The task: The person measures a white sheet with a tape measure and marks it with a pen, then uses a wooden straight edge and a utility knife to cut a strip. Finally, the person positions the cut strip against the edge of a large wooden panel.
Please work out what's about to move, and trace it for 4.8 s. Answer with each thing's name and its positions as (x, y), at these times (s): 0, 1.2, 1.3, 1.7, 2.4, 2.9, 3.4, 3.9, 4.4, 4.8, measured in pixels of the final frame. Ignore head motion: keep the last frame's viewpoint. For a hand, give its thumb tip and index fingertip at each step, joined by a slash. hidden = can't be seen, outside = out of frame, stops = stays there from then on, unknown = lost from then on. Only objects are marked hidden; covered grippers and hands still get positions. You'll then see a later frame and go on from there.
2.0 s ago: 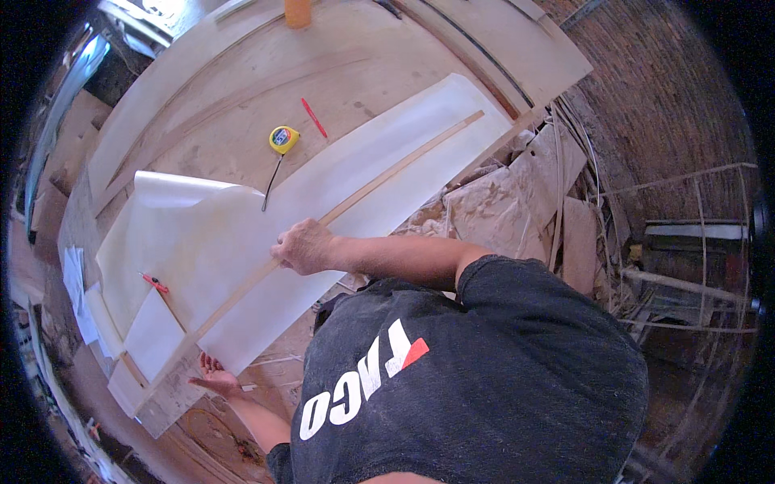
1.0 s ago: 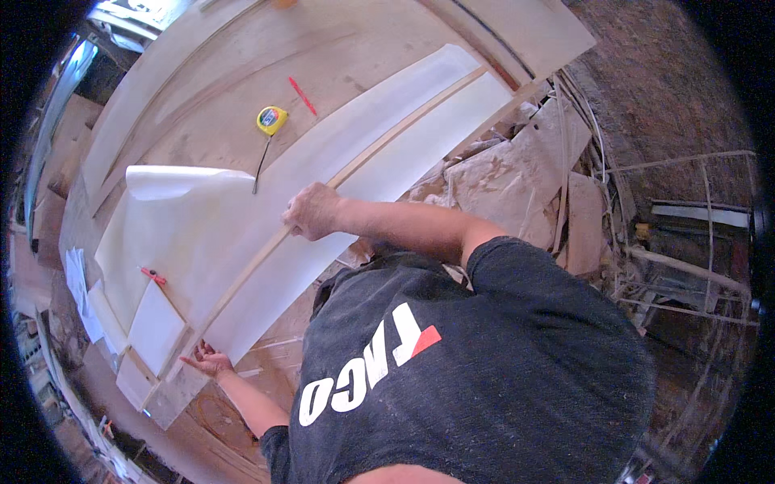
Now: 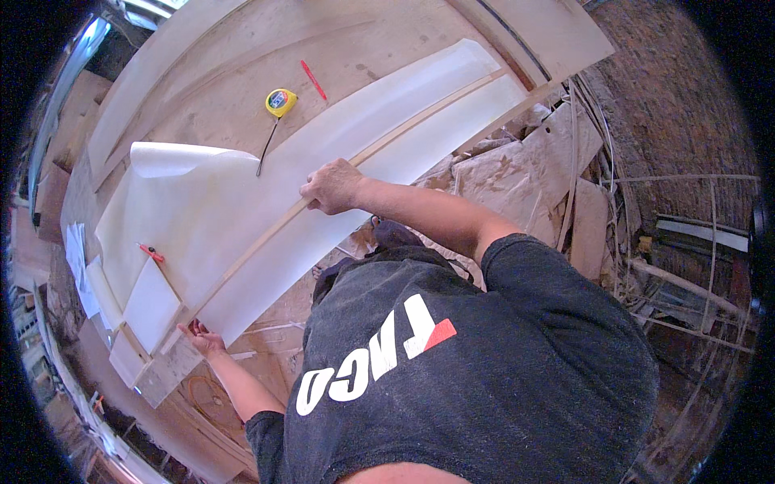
long thin wooden strip: (309, 198) (326, 179) (322, 181) (326, 180) (322, 187) (318, 189) (313, 195) (301, 209) (298, 210) (307, 209)
left hand: (177, 328)/(187, 320) (180, 327)/(190, 320) (180, 331)/(189, 323) (180, 333)/(190, 327) (179, 324)/(189, 314) (181, 323)/(191, 314) (186, 322)/(195, 312) (192, 319)/(196, 315) (195, 318)/(199, 317) (195, 324)/(200, 325)
right hand: (314, 205)/(315, 198) (419, 115)/(408, 109) (427, 106)/(416, 101) (442, 97)/(432, 96) (448, 102)/(438, 100) (447, 101)/(440, 97) (450, 96)/(443, 95) (451, 96)/(444, 93) (456, 93)/(447, 89) (453, 100)/(444, 98)

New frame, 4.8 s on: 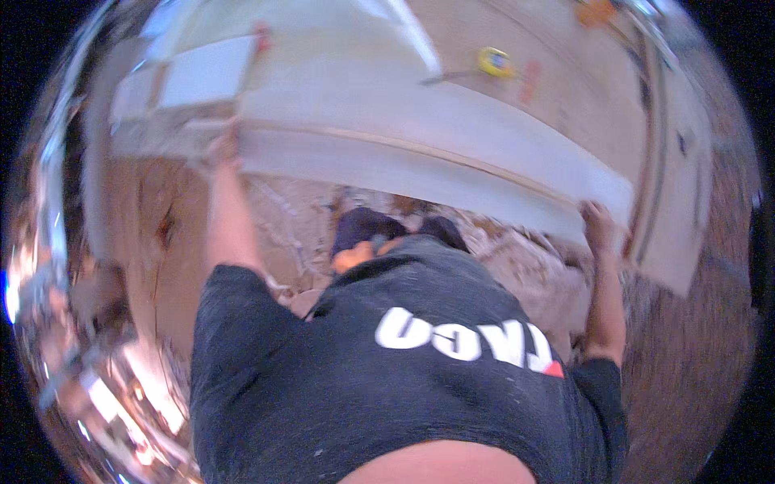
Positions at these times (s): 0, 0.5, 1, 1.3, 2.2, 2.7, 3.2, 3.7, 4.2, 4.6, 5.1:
left hand: (235, 119)/(235, 123) (237, 113)/(240, 113) (233, 114)/(237, 114) (233, 114)/(237, 115) (232, 114)/(237, 116) (230, 114)/(234, 116) (233, 114)/(239, 118) (234, 117)/(236, 131) (244, 113)/(244, 119) (247, 115)/(245, 119) (251, 116)/(250, 132)

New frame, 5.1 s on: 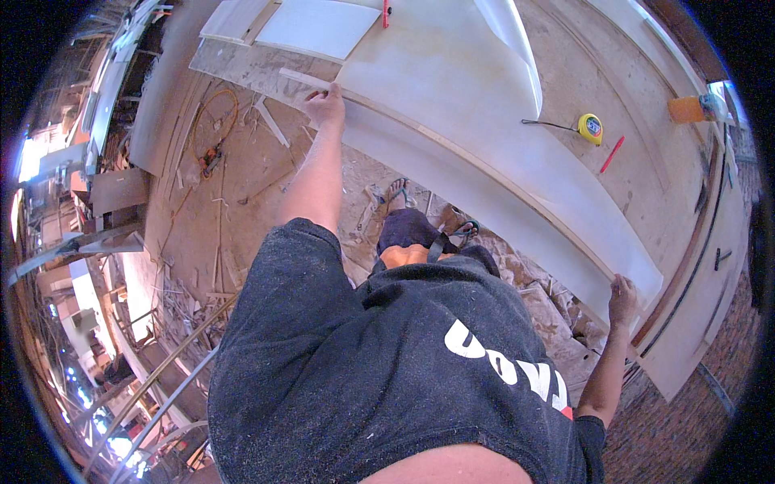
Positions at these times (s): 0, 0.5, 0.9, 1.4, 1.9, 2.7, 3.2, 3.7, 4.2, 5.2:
long thin wooden strip: (500, 177) (498, 176) (499, 176) (495, 181) (487, 198) stops
red utility knife: (386, 12) (386, 12) (386, 12) (386, 12) (386, 12) (386, 12) (386, 12) (386, 12) (391, 4) (343, 85)
left hand: (336, 84)/(329, 99) (336, 82)/(328, 97) (339, 84)/(328, 94) (331, 82)/(320, 96) (468, 94)/(434, 57) unknown
right hand: (617, 282)/(618, 275) (617, 283)/(617, 275) (617, 284)/(617, 275) (614, 283)/(616, 271) (584, 201)/(611, 189) (629, 233)/(652, 236) (643, 269)/(657, 276) (598, 157)/(604, 150) (387, 13)/(405, 2) (346, 89)/(354, 90)

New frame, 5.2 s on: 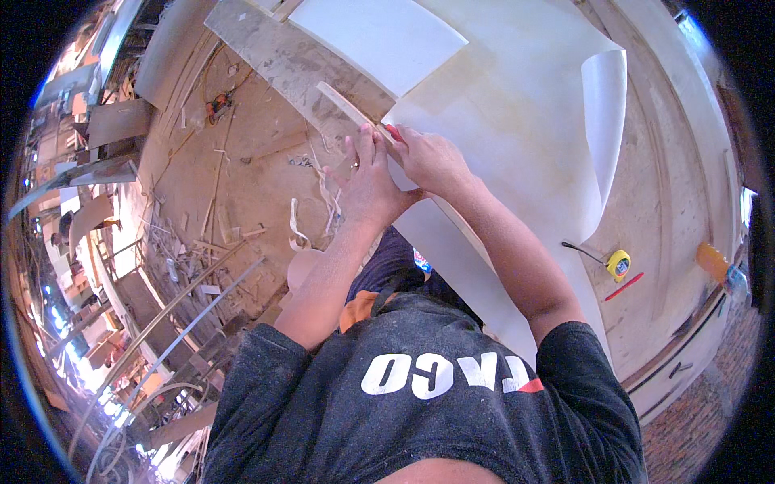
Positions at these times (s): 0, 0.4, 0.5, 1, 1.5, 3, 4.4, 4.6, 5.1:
red utility knife: (394, 132) (389, 134) (388, 135) (425, 171) (487, 244) (591, 335) (494, 236) (478, 230) (503, 265)
left hand: (423, 194)/(378, 130) (428, 193)/(380, 128) (427, 194)/(379, 130) (429, 190)/(371, 129) (427, 191)/(372, 128) (549, 300)/(547, 276) (491, 263)/(440, 199) stops
right hand: (397, 144)/(404, 139) (391, 146)/(401, 141) (392, 148)/(402, 143) (436, 189)/(441, 183) (496, 263)/(496, 243) (563, 353)/(587, 343) (502, 253)/(501, 228) (487, 248)/(484, 225) (513, 289)/(506, 260)

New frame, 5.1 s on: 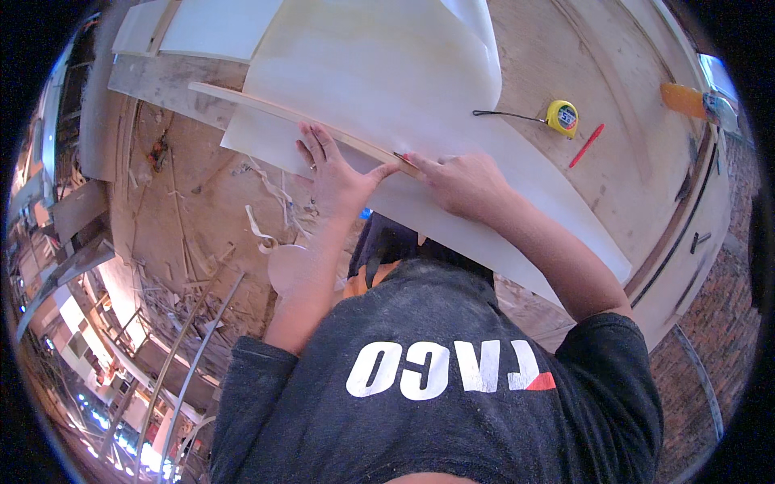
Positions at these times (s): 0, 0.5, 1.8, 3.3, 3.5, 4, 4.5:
red utility knife: (409, 160) (484, 202) (534, 236) (604, 296) (607, 299) (614, 304) (628, 308)
left hand: (396, 167)/(312, 124) (384, 161)/(308, 119) (464, 197)/(413, 138) (447, 191)/(397, 133) (445, 190)/(394, 134) (446, 190)/(399, 131) (447, 194)/(424, 138)
right hand: (434, 183)/(415, 156) (505, 225)/(490, 199) (548, 254)/(535, 232) (611, 310)/(605, 292) (614, 313)/(609, 294) (620, 317)/(615, 300) (625, 317)/(634, 303)

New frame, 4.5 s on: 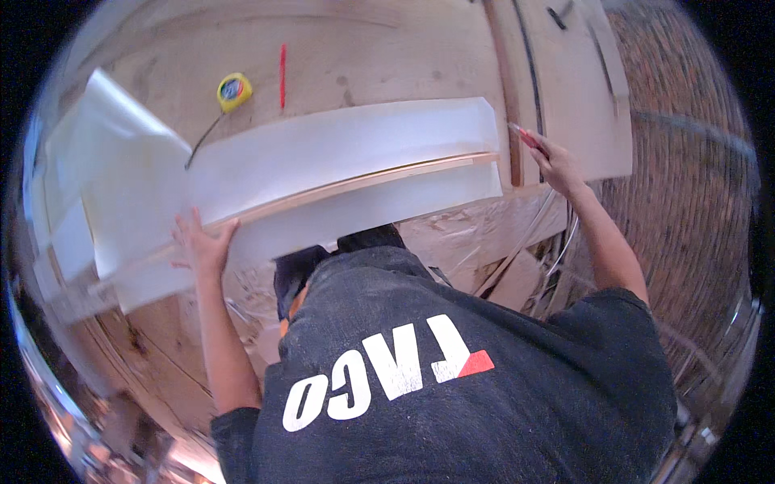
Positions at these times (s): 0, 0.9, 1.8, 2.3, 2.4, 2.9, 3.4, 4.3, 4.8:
red utility knife: (527, 138) (485, 169) (479, 165) (440, 173) (435, 174) (385, 185) (315, 204) (315, 200) (300, 209)
left hand: (235, 225)/(192, 209) (265, 207)/(273, 197) (267, 208)/(276, 197) (268, 206)/(278, 196) (268, 207)/(278, 196) (271, 206)/(281, 196) (275, 204)/(283, 194) (170, 241)/(176, 230) (177, 243)/(183, 232)
right hand: (533, 148)/(529, 126) (474, 171)/(491, 174) (463, 156)/(478, 166) (427, 177)/(445, 177) (420, 178)/(438, 177) (370, 192)/(392, 187) (299, 217)/(323, 209) (299, 205)/(319, 198) (287, 218)/(308, 209)

